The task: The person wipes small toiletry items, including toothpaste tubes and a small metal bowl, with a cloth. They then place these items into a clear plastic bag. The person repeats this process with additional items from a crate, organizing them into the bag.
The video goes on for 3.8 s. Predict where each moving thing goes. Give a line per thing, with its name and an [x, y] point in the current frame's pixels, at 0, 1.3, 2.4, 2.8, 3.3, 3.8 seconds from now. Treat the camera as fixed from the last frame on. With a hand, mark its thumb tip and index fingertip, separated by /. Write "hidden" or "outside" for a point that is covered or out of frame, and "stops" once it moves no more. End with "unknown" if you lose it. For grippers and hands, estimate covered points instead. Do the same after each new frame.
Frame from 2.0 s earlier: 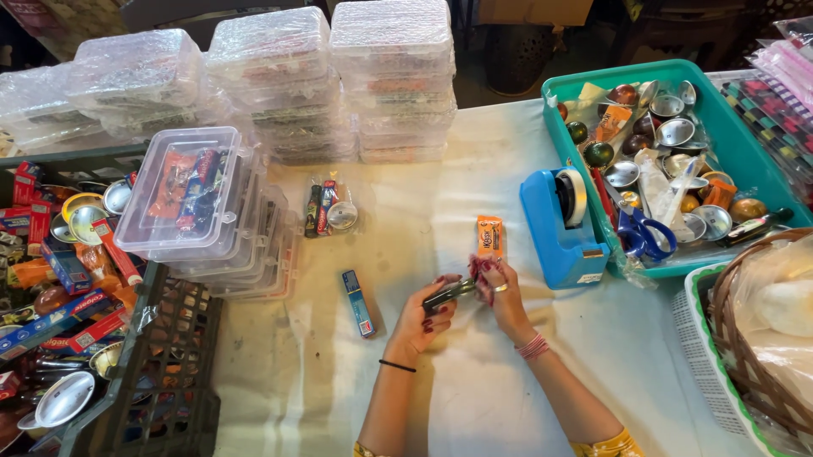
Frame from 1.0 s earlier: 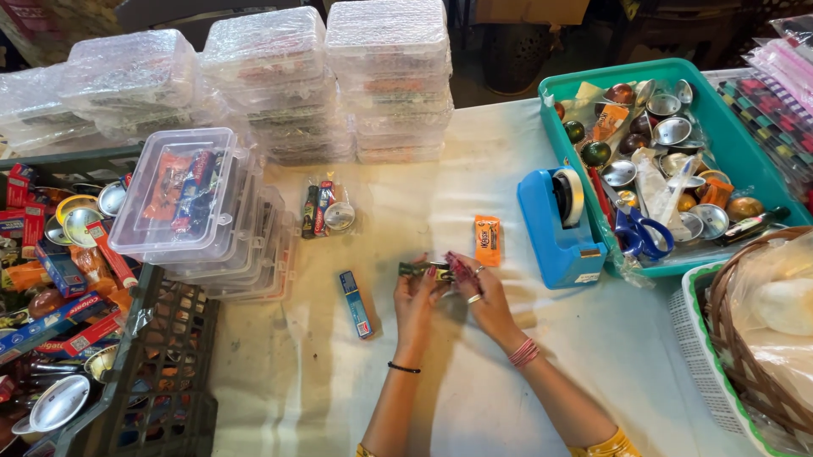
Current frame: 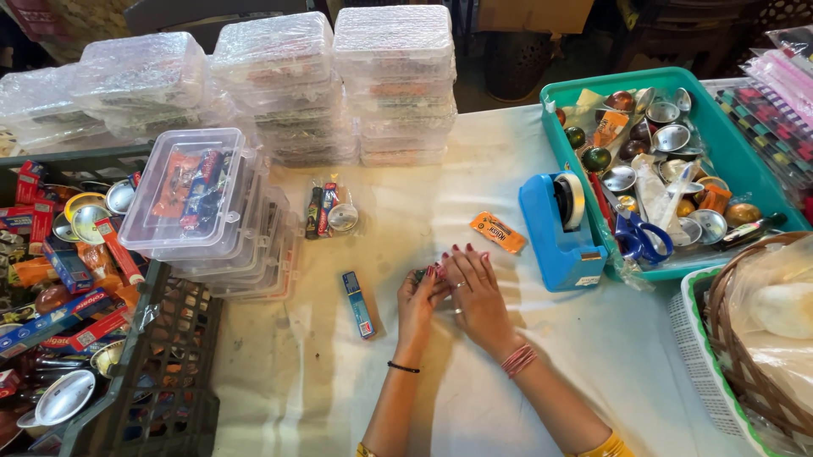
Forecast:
small black and green packet: [423, 275] [445, 302] [473, 272] [480, 259] [480, 228] [468, 245]
maroon patterned cloth: [447, 263] [453, 273] [490, 257] [484, 269] [477, 266] [502, 250]
blue and red toothpaste box: [358, 305] [358, 305] [358, 305] [358, 305] [358, 305] [369, 279]
left hand: [429, 272]/[434, 273] [429, 276]/[445, 303] [464, 290]/[463, 312] [463, 289]/[462, 315] [460, 286]/[448, 307] [381, 283]/[366, 266]
right hand: [461, 289]/[452, 253] [458, 288]/[445, 265] [504, 256]/[480, 259] [496, 255]/[476, 248] [475, 262]/[467, 261] [504, 253]/[517, 240]

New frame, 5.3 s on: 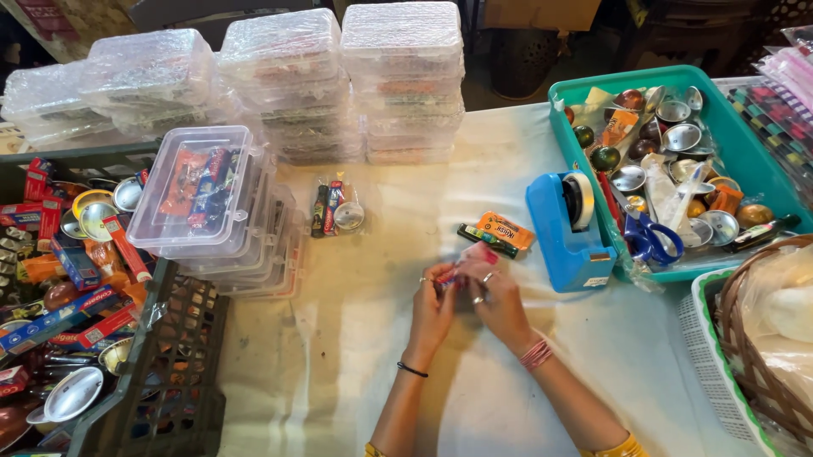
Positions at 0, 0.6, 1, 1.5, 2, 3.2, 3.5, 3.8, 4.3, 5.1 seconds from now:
maroon patterned cloth: [480, 258] [447, 278] [449, 274] [449, 269] [482, 251] [464, 265] [471, 259] [460, 270] [487, 265] [526, 250]
blue and red toothpaste box: [446, 278] [463, 266] [464, 265] [463, 265] [453, 274] [454, 278] [460, 281] [447, 249] [469, 258] [499, 272]
left hand: [450, 283]/[444, 265] [453, 290]/[430, 250] [452, 290]/[435, 254] [455, 289]/[437, 260] [431, 269]/[445, 265] [443, 276]/[451, 264] [449, 277]/[457, 267] [446, 273]/[442, 250] [458, 282]/[460, 255] [490, 305]/[483, 282]
right hand: [474, 280]/[464, 267] [467, 301]/[447, 283] [460, 301]/[445, 290] [469, 304]/[440, 281] [480, 282]/[459, 258] [473, 278]/[461, 263] [476, 273]/[466, 256] [463, 280]/[458, 266] [480, 271]/[483, 253] [529, 249]/[514, 243]

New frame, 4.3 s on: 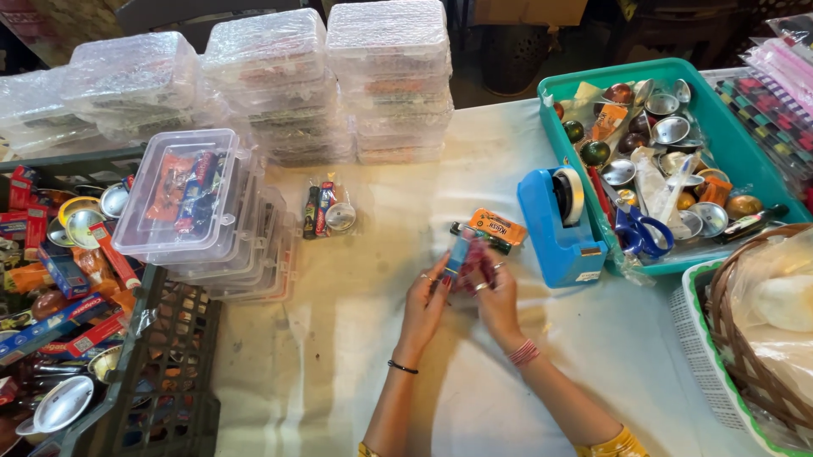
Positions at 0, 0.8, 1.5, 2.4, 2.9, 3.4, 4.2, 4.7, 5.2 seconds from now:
maroon patterned cloth: [475, 264] [513, 248] [510, 250] [459, 268] [467, 262] [462, 260] [452, 267] stops
blue and red toothpaste box: [456, 258] [487, 271] [482, 274] [446, 272] [476, 305] [475, 303] [455, 283] stops
left hand: [446, 282]/[447, 255] [479, 304]/[470, 282] [459, 290]/[467, 275] [472, 302]/[421, 242] [493, 340]/[454, 259] [494, 332]/[451, 263] [484, 313]/[433, 251] [485, 315]/[440, 256] [483, 312]/[428, 254]
right hand: [468, 270]/[471, 252] [516, 246]/[501, 241] [516, 245]/[495, 243] [465, 271]/[451, 273] [471, 267]/[459, 269] [466, 268]/[458, 281] [465, 272]/[448, 286] [470, 269]/[456, 275] [473, 267]/[455, 271]

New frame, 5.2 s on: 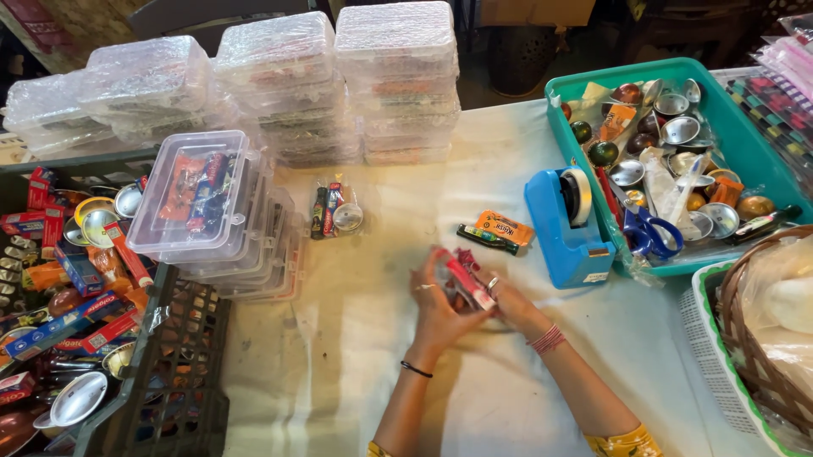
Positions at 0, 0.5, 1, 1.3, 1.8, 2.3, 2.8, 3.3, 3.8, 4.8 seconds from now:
maroon patterned cloth: [466, 261] [464, 264] [486, 258] [462, 278] [469, 259] [457, 264] [452, 283] [458, 262] [446, 268] [447, 281]
blue and red toothpaste box: [469, 283] [465, 284] [494, 307] [429, 267] [470, 292] [461, 290] [445, 289] [424, 275] [419, 278] [462, 266]
left hand: [494, 311]/[439, 252] [492, 320]/[441, 249] [508, 339]/[467, 262] [470, 297]/[411, 251] [497, 323]/[447, 257] [492, 315]/[441, 253] [450, 293]/[454, 258] [408, 276]/[443, 259] [412, 273]/[440, 264] [426, 267]/[454, 258]
right hand: [484, 265]/[465, 270] [475, 269]/[459, 280] [485, 263]/[466, 275] [461, 278]/[454, 291] [478, 264]/[460, 273] [470, 272]/[466, 256] [466, 280]/[464, 272] [459, 297]/[442, 263] [456, 308]/[433, 282] [459, 290]/[460, 279]

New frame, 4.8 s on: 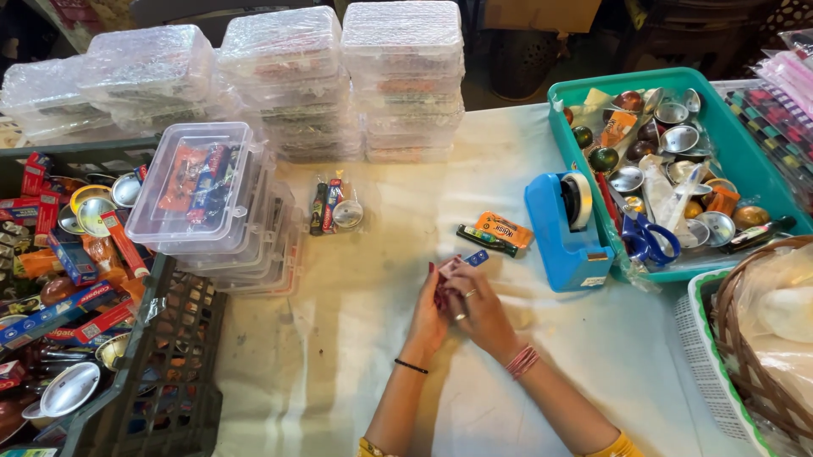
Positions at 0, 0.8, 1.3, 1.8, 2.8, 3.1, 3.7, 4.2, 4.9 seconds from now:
maroon patterned cloth: [448, 279] [443, 274] [447, 272] [503, 239] [525, 291] stops
blue and red toothpaste box: [465, 264] [460, 263] [465, 262] [458, 266] [433, 278] [437, 282] [435, 290] stops
small clear plastic bag: hidden hidden hidden hidden hidden hidden hidden [782, 277] [726, 277]
left hand: [428, 264]/[455, 257] [428, 265]/[449, 259] [427, 267]/[446, 264] [443, 275]/[446, 257] [450, 281]/[444, 261] [457, 286]/[451, 267] [729, 315]/[738, 291] [744, 289]/[701, 285] [694, 261]/[679, 281]
right hand: [461, 289]/[462, 277] [455, 294]/[440, 272] [462, 284]/[448, 265] [505, 255]/[508, 233] [725, 323]/[786, 294] outside outside [789, 312]/[772, 292] [765, 310]/[769, 296]

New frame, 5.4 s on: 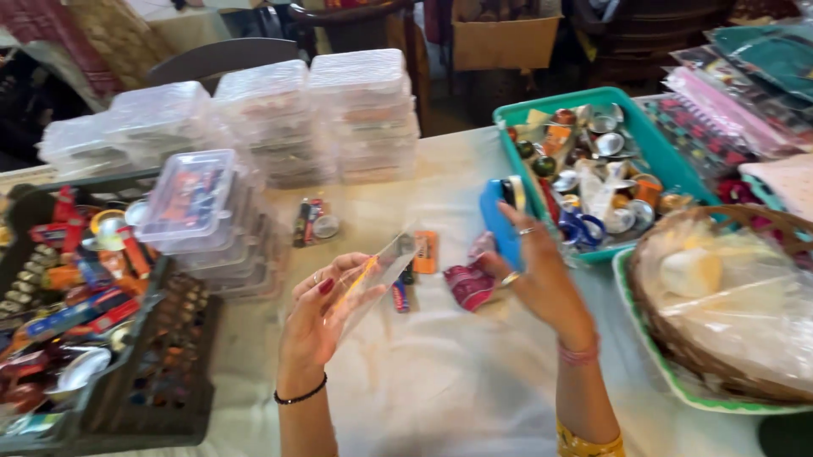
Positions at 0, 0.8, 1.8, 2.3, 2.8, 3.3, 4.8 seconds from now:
small black and green packet: [406, 259] [406, 259] [406, 259] [394, 254] [397, 231] [360, 223] [331, 287]
small clear plastic bag: [373, 277] [329, 256] [355, 255] [335, 245] [343, 247] [345, 249] [346, 258]
left hand: [325, 281]/[357, 269] [284, 258]/[297, 254] [351, 260]/[365, 252] [319, 250]/[331, 245] [324, 254]/[331, 248] [331, 256]/[338, 249] [334, 249]/[347, 243]
right hand: [489, 260]/[508, 205] [359, 246]/[352, 236] [372, 248]/[372, 248] [394, 257]/[410, 256] [403, 241]/[412, 231] [379, 237]/[371, 219] [410, 233]/[421, 223]

